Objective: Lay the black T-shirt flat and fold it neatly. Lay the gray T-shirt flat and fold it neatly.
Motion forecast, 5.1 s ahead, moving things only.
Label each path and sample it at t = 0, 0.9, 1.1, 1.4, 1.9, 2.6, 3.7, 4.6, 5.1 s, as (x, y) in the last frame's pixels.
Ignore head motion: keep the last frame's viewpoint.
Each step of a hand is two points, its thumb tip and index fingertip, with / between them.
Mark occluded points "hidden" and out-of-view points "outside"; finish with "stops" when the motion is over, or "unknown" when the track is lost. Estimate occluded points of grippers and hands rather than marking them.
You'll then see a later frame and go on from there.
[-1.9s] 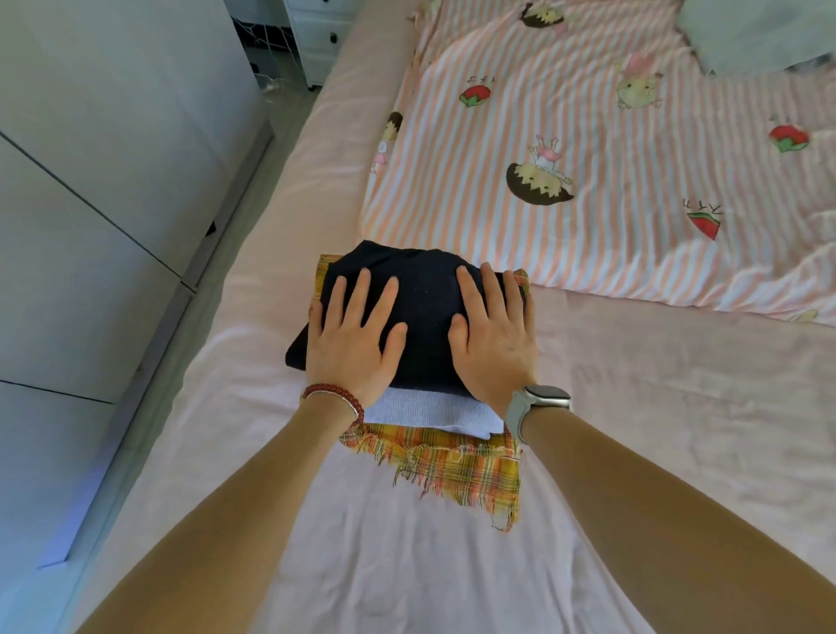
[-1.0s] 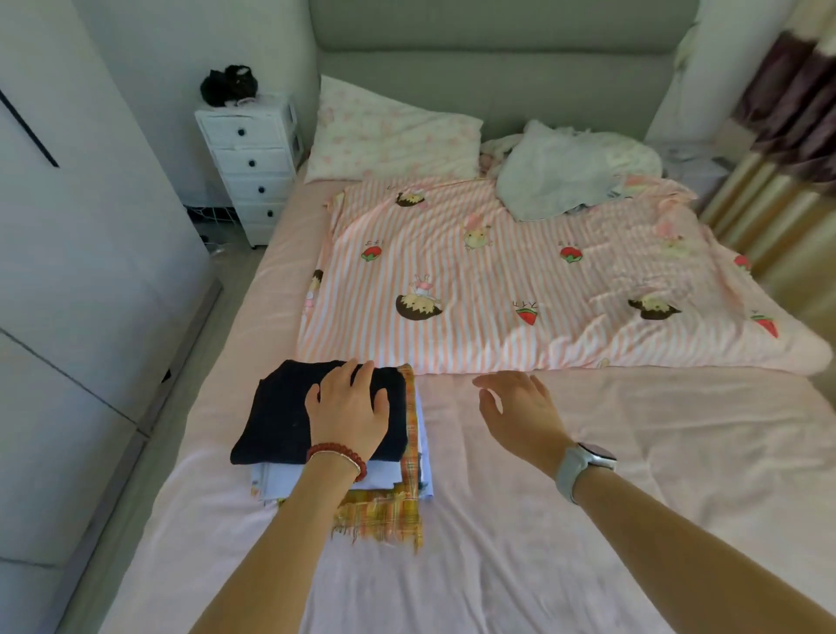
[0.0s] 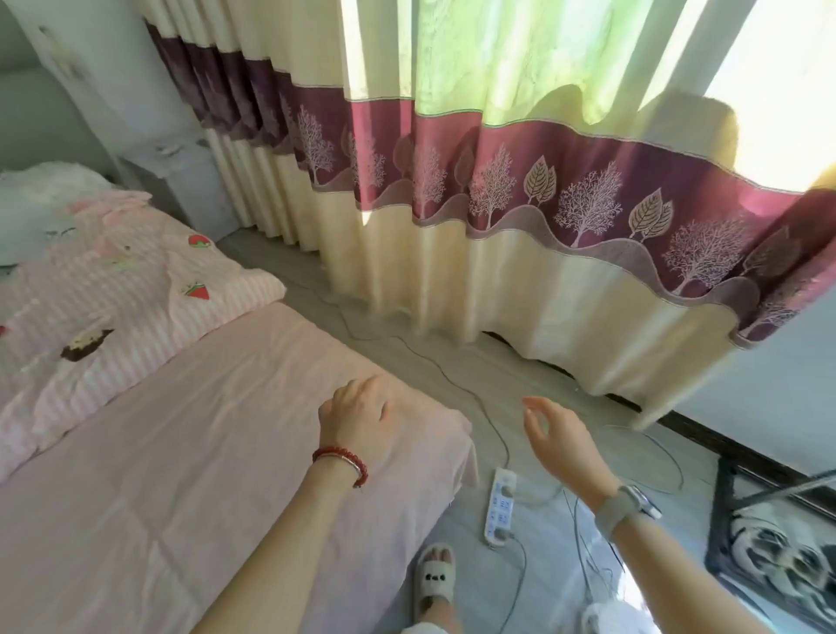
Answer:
light gray T-shirt with pink paw print: (26, 220) (26, 220) (26, 220) (26, 220) (26, 220) (26, 220) outside (66, 101) (116, 195)
left hand: (385, 398)/(382, 377) (406, 152)/(394, 144) (378, 134)/(362, 128) (299, 133)/(283, 132) (121, 86)/(97, 82) (60, 132)/(48, 139) outside outside (20, 164)/(13, 181)
right hand: (526, 411)/(519, 398) (479, 156)/(469, 154) (437, 131)/(426, 131) (353, 125)/(339, 127) (198, 93)/(188, 97) (86, 103)/(76, 109) (31, 152)/(23, 157) (19, 77)/(29, 70) outside

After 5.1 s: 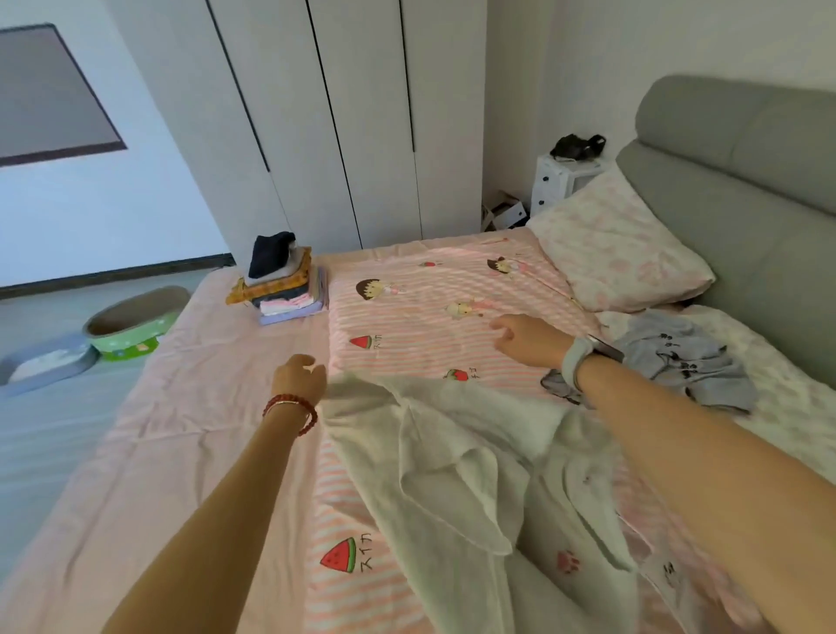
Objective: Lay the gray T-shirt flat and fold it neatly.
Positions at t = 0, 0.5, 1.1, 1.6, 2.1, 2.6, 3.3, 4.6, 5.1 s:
light gray T-shirt with pink paw print: (490, 497) (443, 541) (445, 561) (454, 519) (450, 374) (461, 267) (451, 285) (452, 419) (453, 422)
left hand: (318, 366)/(314, 361) (410, 475)/(411, 471) (493, 473)/(497, 455) (441, 404)/(442, 403) (388, 240)/(373, 222) (328, 56)/(336, 77) (379, 148)/(361, 118) (369, 493)/(341, 506) (336, 479)/(333, 486)
right hand: (492, 336)/(485, 322) (516, 504)/(516, 495) (552, 560)/(581, 543) (564, 466)/(566, 464) (562, 228)/(571, 223) (644, 29)/(640, 18) (515, 137)/(515, 117) (545, 492)/(560, 495) (569, 464)/(565, 472)

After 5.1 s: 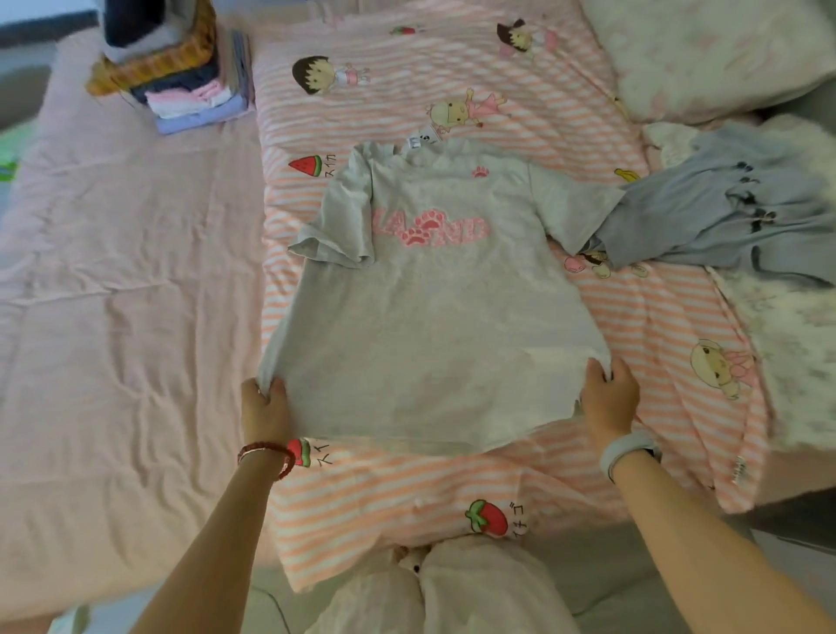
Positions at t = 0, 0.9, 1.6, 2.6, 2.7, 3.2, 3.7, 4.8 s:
light gray T-shirt with pink paw print: (438, 301) (452, 334) (454, 298) (439, 306) (434, 299) (433, 306) (411, 280) (427, 277)
left hand: (274, 380)/(272, 386) (412, 345)/(394, 306) (515, 290)/(498, 252) (446, 285)/(441, 254) (447, 284)/(440, 251) (380, 303)/(371, 268) (293, 216)/(301, 213) (380, 164)/(377, 175)
right hand: (592, 361)/(585, 371) (575, 344)/(578, 327) (594, 221)/(598, 223) (483, 252)/(478, 235) (474, 253)/(468, 232) (422, 284)/(422, 256) (402, 270)/(399, 265) (401, 238)/(397, 238)

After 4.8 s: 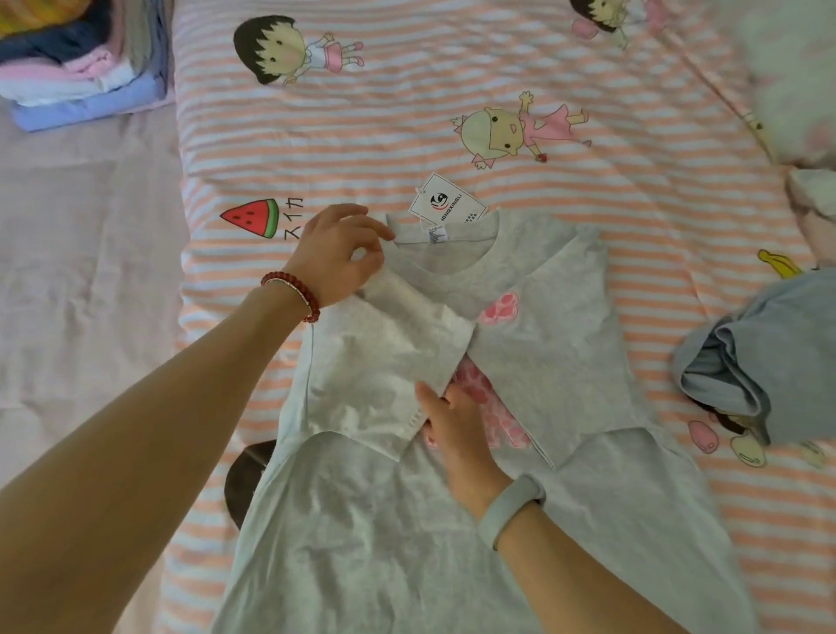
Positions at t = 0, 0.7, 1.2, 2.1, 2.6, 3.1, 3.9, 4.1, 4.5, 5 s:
light gray T-shirt with pink paw print: (464, 477) (470, 481) (467, 467) (482, 457) (487, 620) outside (484, 604) (487, 605) (480, 551) (470, 591)
left hand: (381, 246)/(376, 261) (391, 335)/(389, 301) (364, 261)/(361, 263) (369, 241)/(354, 248) (370, 568)/(373, 529) (402, 623)/(392, 595) (354, 439)/(342, 393) (345, 432)/(329, 408) (312, 402)/(295, 383) outside
right hand: (416, 382)/(408, 379) (462, 410)/(474, 364) (474, 301)/(468, 283) (546, 239)/(554, 237) (623, 531)/(586, 491) (620, 598)/(604, 565) (572, 412)/(567, 362) (592, 409)/(594, 393) (683, 391)/(682, 372) outside

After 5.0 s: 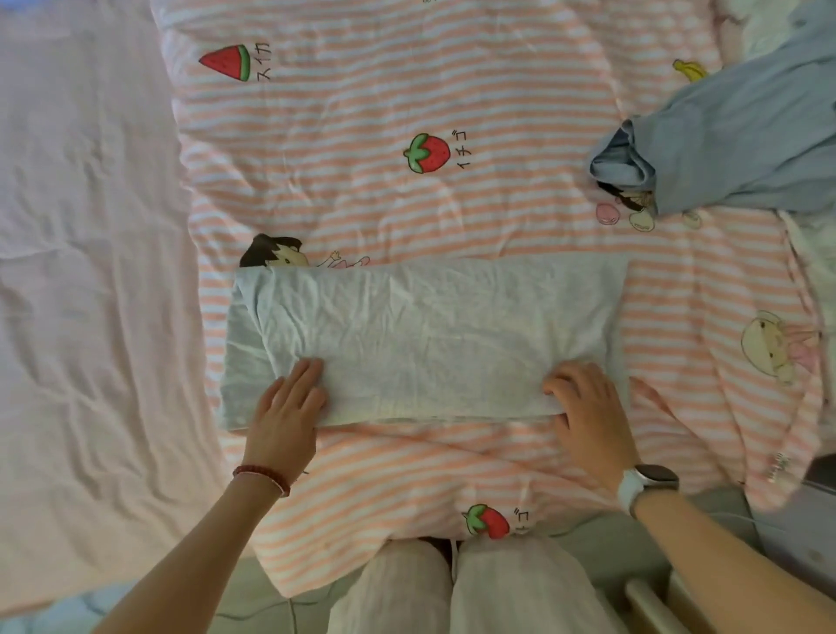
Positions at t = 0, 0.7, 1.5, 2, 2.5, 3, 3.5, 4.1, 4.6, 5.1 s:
light gray T-shirt with pink paw print: (428, 342) (429, 343) (394, 344) (334, 348) (337, 348) (342, 345) (342, 345) (343, 346) (345, 538) outside
left hand: (300, 416)/(313, 413) (356, 299)/(333, 259) (449, 351)/(453, 328) (262, 339)/(285, 341) (248, 352)/(256, 370) (316, 318)/(298, 278) (315, 314)/(299, 278) (266, 317)/(254, 338) (194, 592)/outside outside
right hand: (566, 423)/(552, 397) (547, 294)/(554, 260) (482, 314)/(491, 261) (327, 334)/(312, 321) (360, 395)/(351, 357) (351, 320)/(352, 280) (357, 319)/(360, 282) (398, 320)/(404, 318) (417, 515)/(413, 499) outside

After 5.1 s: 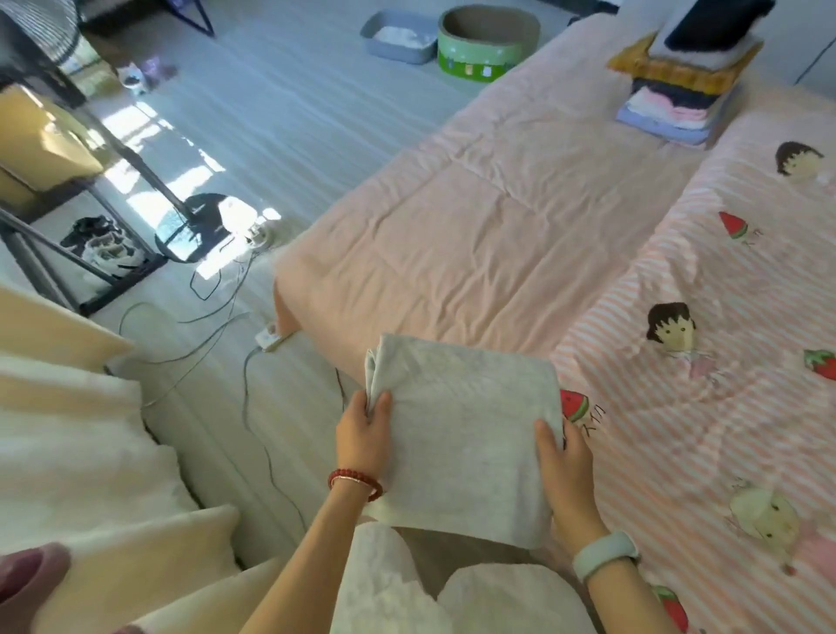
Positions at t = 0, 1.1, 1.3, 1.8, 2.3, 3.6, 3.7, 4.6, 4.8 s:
light gray T-shirt with pink paw print: (460, 438) (122, 172) (132, 126) (222, 44) outside outside (714, 9) outside outside
left hand: (385, 391)/(376, 417) (41, 149)/(34, 158) (56, 95)/(53, 107) (180, 4)/(168, 7) outside outside outside (712, 11)/outside outside
right hand: (536, 418)/(531, 420) (157, 132)/(154, 142) (166, 90)/(163, 101) (260, 36)/(252, 37) outside outside (715, 13)/(735, 20) (693, 17)/(721, 19) outside/(727, 1)

